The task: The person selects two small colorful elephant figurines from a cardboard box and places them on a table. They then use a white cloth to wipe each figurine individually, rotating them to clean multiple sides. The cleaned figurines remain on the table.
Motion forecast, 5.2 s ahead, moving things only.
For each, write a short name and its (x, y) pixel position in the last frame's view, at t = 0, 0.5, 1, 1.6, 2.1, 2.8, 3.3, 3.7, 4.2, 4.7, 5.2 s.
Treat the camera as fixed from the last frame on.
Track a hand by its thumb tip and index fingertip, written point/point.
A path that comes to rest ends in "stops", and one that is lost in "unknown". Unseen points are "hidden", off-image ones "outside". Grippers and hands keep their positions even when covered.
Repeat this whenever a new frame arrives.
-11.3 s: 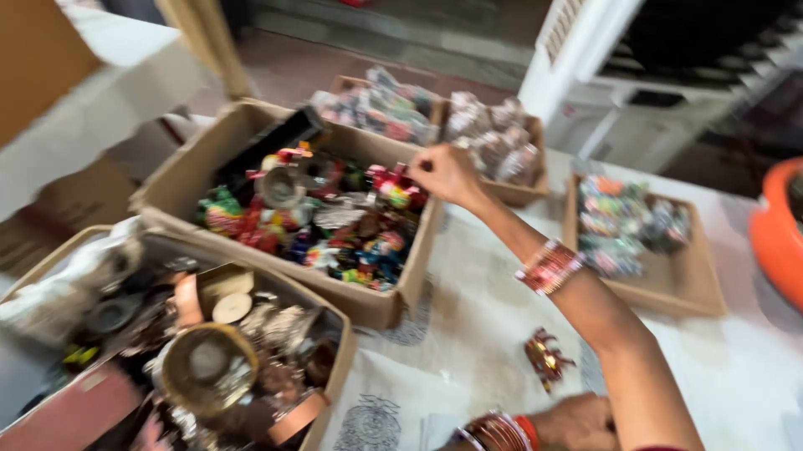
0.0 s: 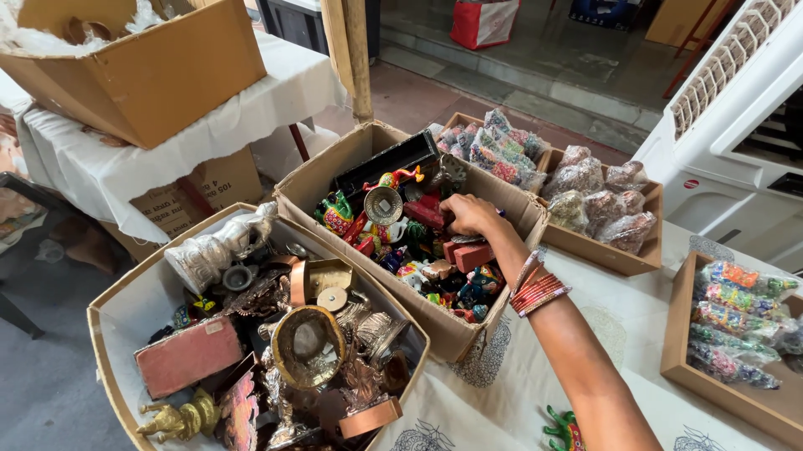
dark red painted elephant figurine: hidden outside outside outside outside (634, 450) (657, 444) outside outside outside outside
dark blue painted elephant figurine: hidden (444, 220) (585, 349) (587, 383) (580, 390) (580, 390) (586, 393) (590, 410) (642, 428) (658, 429) (668, 450)
right hand: (456, 231)/(442, 206) (462, 212)/(458, 201) (598, 339)/(587, 320) (605, 395)/(601, 365) outside/(653, 419) outside/(655, 447) outside outside outside outside outside

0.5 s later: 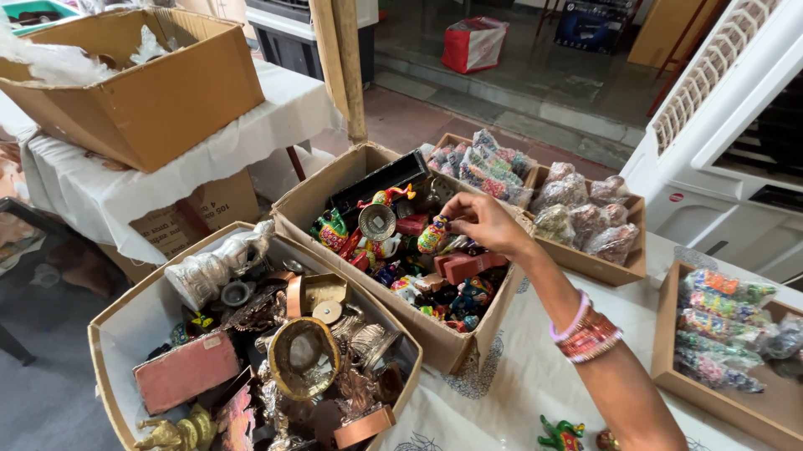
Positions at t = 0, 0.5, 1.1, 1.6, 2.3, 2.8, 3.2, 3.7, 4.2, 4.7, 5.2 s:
dark red painted elephant figurine: (607, 441) (607, 441) (607, 441) (607, 441) (620, 450) (641, 442) (638, 448) outside outside outside outside
dark blue painted elephant figurine: (434, 236) (569, 353) (576, 389) (569, 396) (569, 396) (574, 396) (577, 412) (624, 425) (639, 425) (645, 440) (644, 440)
right hand: (450, 227)/(446, 217) (580, 343)/(570, 325) (593, 400)/(588, 370) outside/(639, 421) outside/(640, 447) outside outside/(668, 450) outside outside outside outside

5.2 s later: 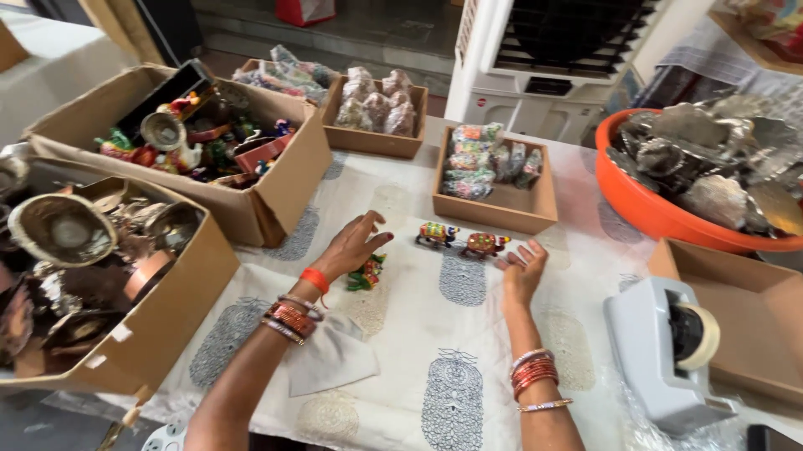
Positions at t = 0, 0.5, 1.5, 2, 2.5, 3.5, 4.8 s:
green painted elephant figurine: (365, 272) (369, 264) (421, 249) (423, 258) stops
white cloth: (333, 357) (333, 357) (333, 357) (333, 357) (333, 357) (329, 366) (448, 371)
left hand: (391, 238)/(382, 219) (379, 282)/(364, 254) (423, 258)/(431, 243) (424, 272)/(428, 248) (409, 283)/(411, 240) (344, 353)/(346, 315) (472, 357)/(473, 358)
right hand: (515, 264)/(529, 240) (515, 261)/(528, 242) (510, 263)/(518, 243) (510, 264)/(515, 243) (512, 266)/(534, 246) outside outside/(598, 445)

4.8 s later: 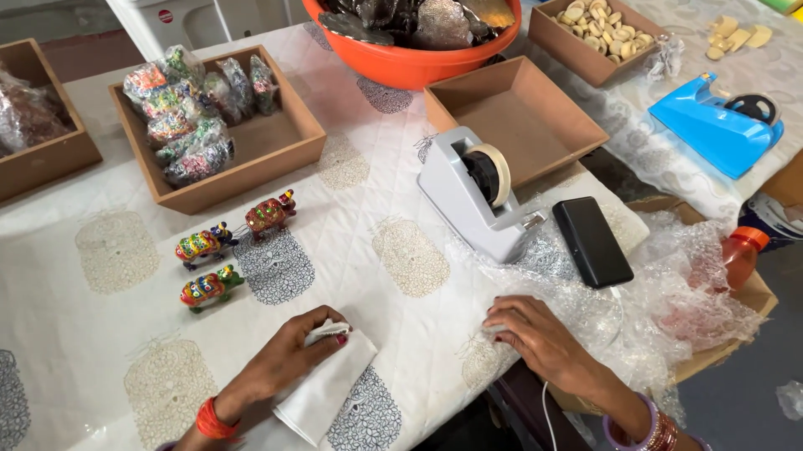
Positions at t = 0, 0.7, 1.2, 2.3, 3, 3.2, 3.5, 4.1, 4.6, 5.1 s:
white cloth: (326, 382) (324, 375) (326, 375) (329, 379) (334, 380) (331, 376) (334, 376) (334, 375) (334, 371) (330, 366)
right hand: (497, 344)/(486, 326) (505, 318)/(498, 314) (495, 341)/(491, 329) (494, 319)/(491, 310) (487, 311)/(478, 292) (489, 310)/(478, 294) (488, 311)/(480, 298) (527, 340)/(509, 340) outside (541, 381)/(513, 359)

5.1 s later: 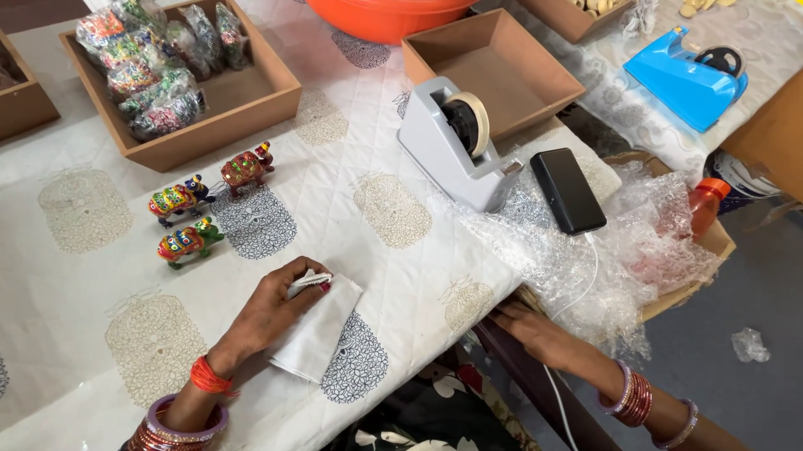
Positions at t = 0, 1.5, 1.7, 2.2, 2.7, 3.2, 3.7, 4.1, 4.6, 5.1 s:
dark red painted elephant figurine: (246, 168) (246, 168) (246, 168) (246, 168) (246, 168) (246, 168) (255, 156) (286, 147) (283, 217) (242, 202)
white cloth: (315, 326) (318, 319) (344, 327) (355, 269) (349, 112) (332, 157) (324, 148) (330, 142) (326, 142) (266, 198)
left hand: (325, 291)/(327, 284) (328, 290)/(334, 276) (350, 310)/(347, 268) (316, 271)/(291, 243) (318, 287)/(319, 271) (283, 237)/(279, 207) (227, 167)/(225, 162) (279, 175)/(252, 153) (294, 246)/(276, 207) (268, 239)/(216, 191)
right hand: (521, 333)/(495, 314) (518, 322)/(496, 305) (459, 323)/(441, 292) (366, 253)/(354, 242) (355, 83)/(347, 74) (311, 146)/(326, 131) (333, 120)/(338, 107) (336, 119)/(335, 109) (328, 136)/(344, 111) (264, 202)/(256, 154)

